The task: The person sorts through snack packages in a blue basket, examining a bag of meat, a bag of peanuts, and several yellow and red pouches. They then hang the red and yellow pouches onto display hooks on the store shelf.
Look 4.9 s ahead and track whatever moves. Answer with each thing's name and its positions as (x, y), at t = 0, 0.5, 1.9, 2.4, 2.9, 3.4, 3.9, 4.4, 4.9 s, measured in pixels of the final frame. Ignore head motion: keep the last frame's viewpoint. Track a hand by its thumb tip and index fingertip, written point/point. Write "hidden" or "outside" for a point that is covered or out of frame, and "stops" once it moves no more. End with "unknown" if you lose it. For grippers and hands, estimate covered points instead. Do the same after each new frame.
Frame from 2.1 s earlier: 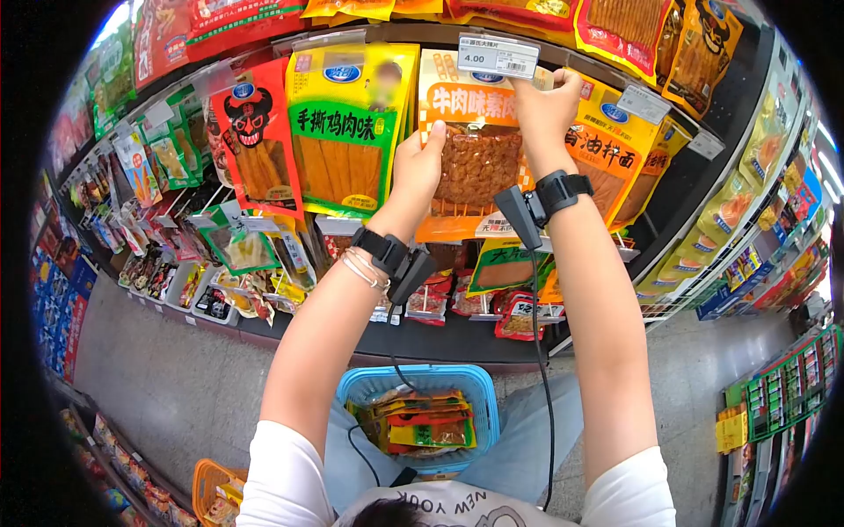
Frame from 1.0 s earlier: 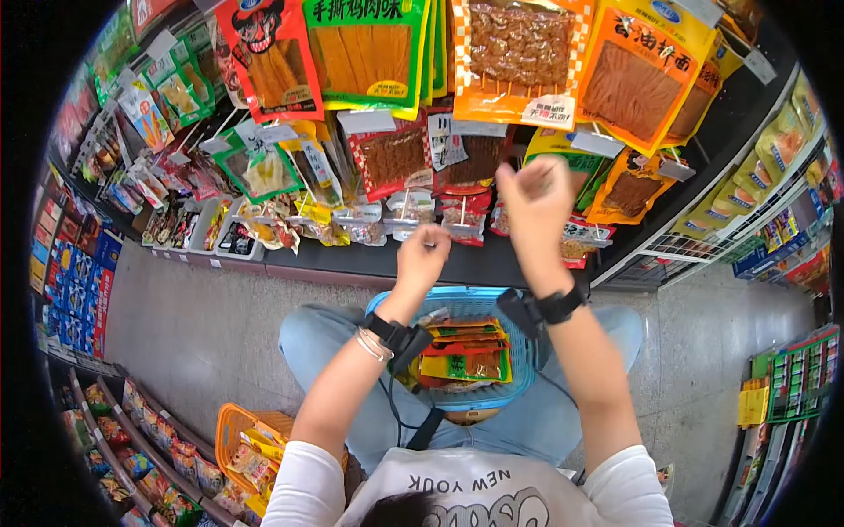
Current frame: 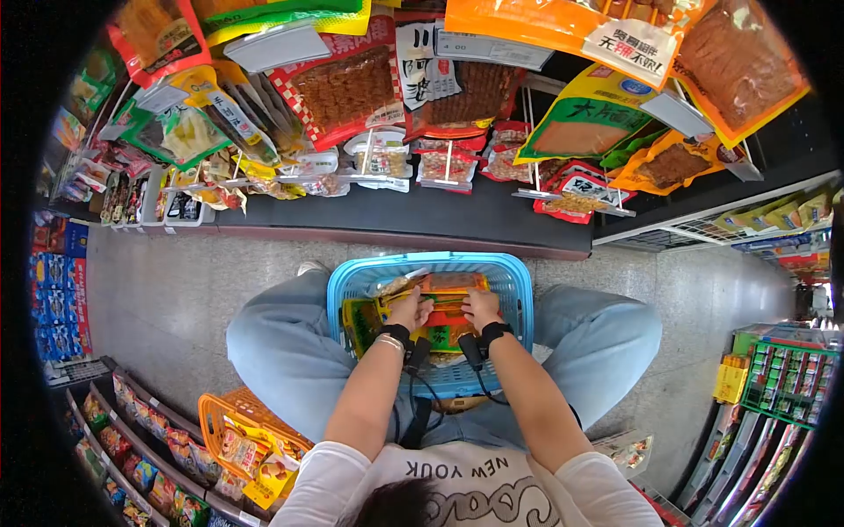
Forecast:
yellow-and-orange noodle snack pouch: (450, 286) (447, 283) (447, 279) (422, 268) (408, 267) (434, 285) (488, 358) (504, 376) (483, 377)
left hand: (417, 287)/(427, 296) (421, 285)/(426, 289) (409, 305)/(416, 296) (443, 342)/(423, 280) (383, 297)/(395, 280) (396, 307)/(401, 286) (434, 346)/(435, 328) (457, 371)/(457, 349) (444, 365)/(445, 346)
right hand: (466, 289)/(469, 291) (468, 271)/(470, 270) (461, 319)/(455, 296) (424, 328)/(432, 288) (462, 307)/(470, 275) (476, 337)/(482, 304) (561, 332)/(621, 297) (551, 369)/(581, 356) (542, 374)/(554, 362)

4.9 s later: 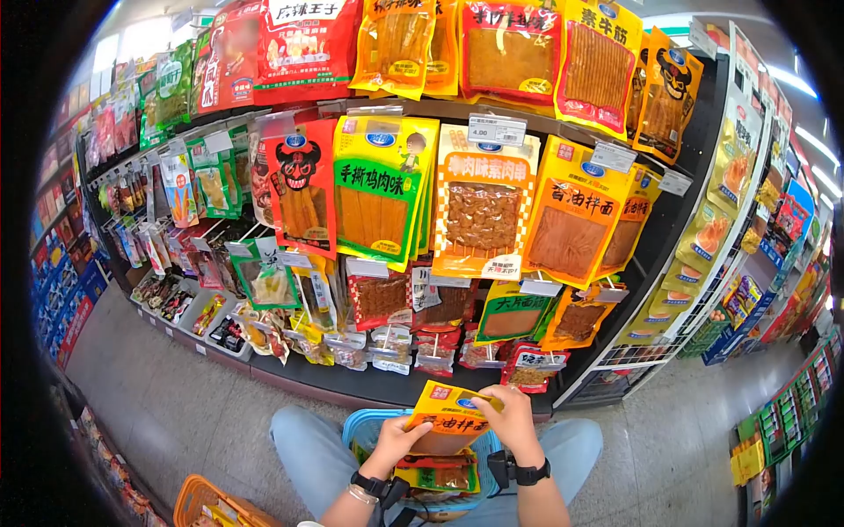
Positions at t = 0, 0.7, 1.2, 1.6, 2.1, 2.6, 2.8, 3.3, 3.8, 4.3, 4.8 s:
yellow-and-orange noodle snack pouch: (450, 419) (454, 403) (503, 379) (558, 304) (579, 228) (577, 222) (581, 214) stops
left hand: (429, 426)/(430, 421) (430, 407)/(431, 401) (480, 379)/(479, 373) (536, 301)/(535, 296) (564, 217)/(562, 217) (561, 210)/(559, 210) (564, 203)/(560, 201) (565, 198)/(563, 200) (564, 198)/(563, 200) (552, 239)/(538, 218) (552, 249)/(558, 233)
right hand: (476, 402)/(481, 397) (481, 381)/(499, 381) (536, 352)/(557, 361) (589, 265)/(611, 279) (605, 176)/(621, 187) (601, 172)/(611, 171) (607, 165)/(615, 160) (608, 163)/(616, 161) (609, 166)/(619, 165) (600, 190)/(640, 175) (576, 239)/(579, 231)

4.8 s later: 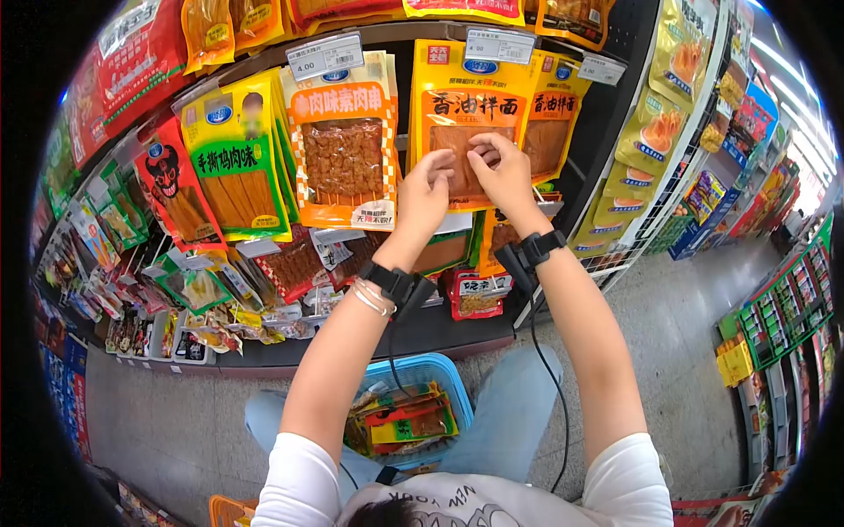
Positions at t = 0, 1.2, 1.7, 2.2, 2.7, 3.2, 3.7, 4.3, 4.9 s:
clear price tag holder with white label: (455, 221) (449, 221) (450, 203) (450, 204) (451, 221) stops
left hand: (444, 175)/(449, 153) (433, 242)/(425, 210) (433, 231)/(422, 210) (432, 234)/(421, 214) (434, 235)/(426, 218) (436, 234)/(436, 229) (432, 234)/(436, 232) (421, 259)/(425, 259) (375, 385)/(377, 387)
right hand: (472, 156)/(475, 146) (478, 225)/(470, 207) (467, 202)/(472, 201) (471, 202)/(471, 203) (482, 196)/(476, 205) (465, 225)/(469, 220) (465, 227)/(468, 228) (452, 256)/(459, 246) (401, 388)/(403, 387)

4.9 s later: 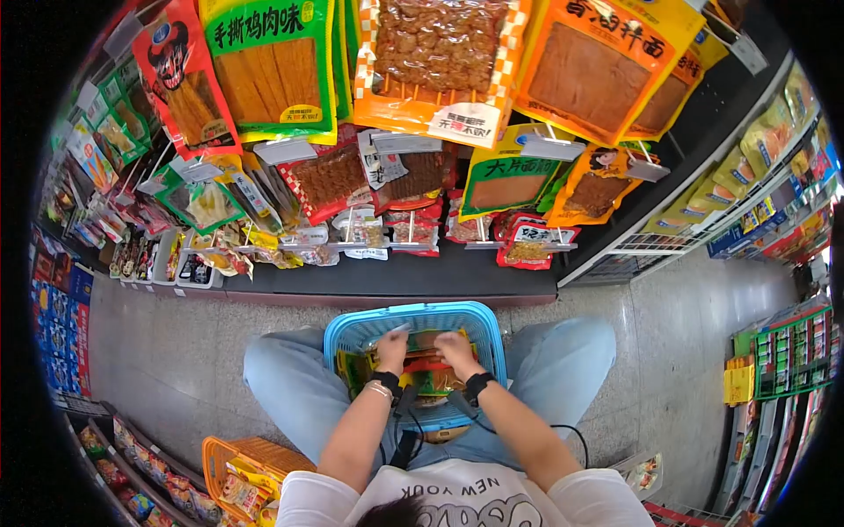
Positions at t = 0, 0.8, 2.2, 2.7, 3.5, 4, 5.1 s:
yellow-and-green gluten snack pouch: hidden (426, 342) (407, 346) (423, 313) (429, 304) (393, 304) (436, 334)
left hand: (403, 331)/(405, 332) (392, 354)/(388, 351) (402, 334)/(401, 331) (390, 322)/(372, 309) (407, 334)/(383, 304) (374, 317)/(381, 311) (408, 337)/(412, 336)
right hand: (435, 340)/(436, 339) (446, 356)/(451, 350) (420, 358)/(423, 344) (438, 333)/(438, 324) (430, 337)/(430, 325) (422, 346)/(433, 316) (467, 320)/(485, 302)

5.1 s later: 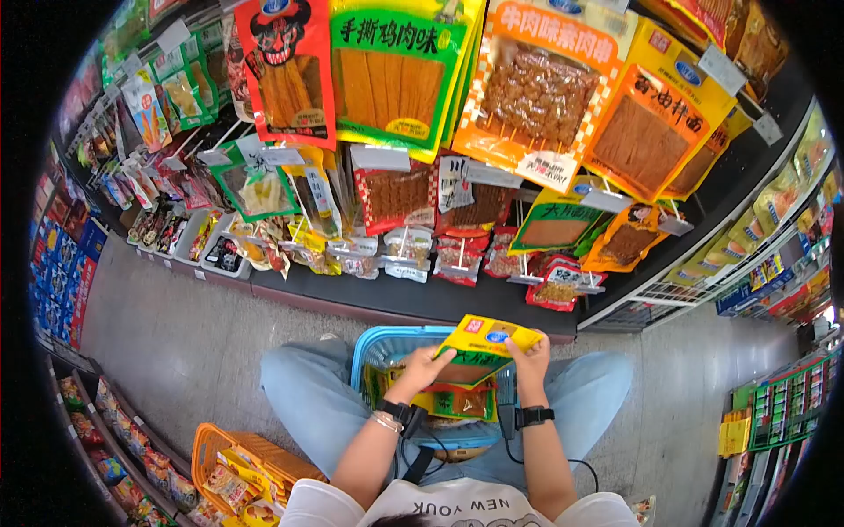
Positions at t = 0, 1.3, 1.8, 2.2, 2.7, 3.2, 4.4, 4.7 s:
yellow-and-green gluten snack pouch: (477, 353) (482, 363) (492, 357) (536, 291) (565, 237) (569, 231) (569, 226) (564, 220)
left hand: (452, 352)/(453, 353) (454, 357)/(456, 355) (467, 356)/(468, 354) (511, 291)/(510, 296) (540, 237)/(542, 241) (543, 227)/(546, 229) (544, 214)/(548, 219) (542, 210)/(544, 213)
right hand: (508, 343)/(525, 328) (514, 349)/(526, 347) (526, 338)/(538, 340) (566, 264)/(580, 265) (593, 211)/(606, 211) (599, 206)/(613, 204) (603, 197)/(625, 192) (590, 203)/(626, 193)

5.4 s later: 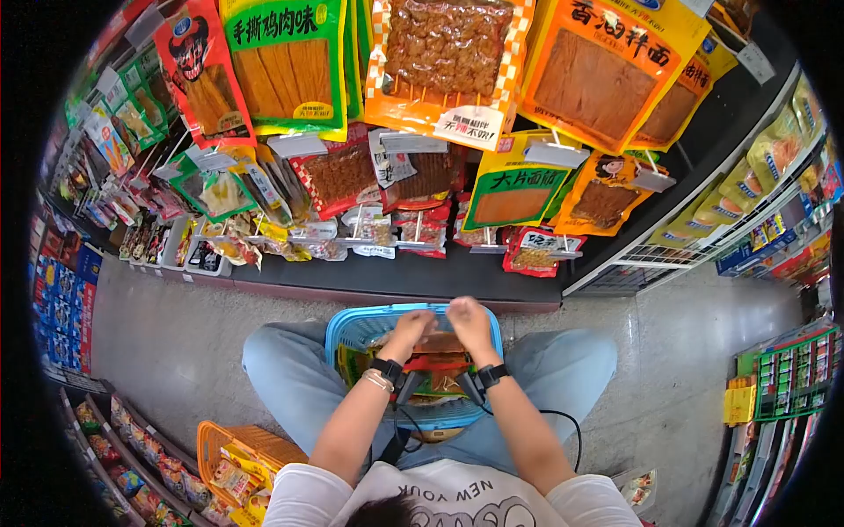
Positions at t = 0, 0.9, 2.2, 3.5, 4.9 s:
red snack pouch with bull face: (437, 360) (425, 361) (415, 341) (431, 323) (413, 310)
left hand: (430, 314)/(434, 316) (407, 362)/(397, 358) (417, 339)/(416, 337) (401, 329)/(402, 323) (394, 323)/(401, 316)
right hand: (450, 308)/(453, 304) (436, 363)/(445, 357) (428, 360)/(433, 344) (435, 345)/(438, 331) (435, 348)/(453, 326)

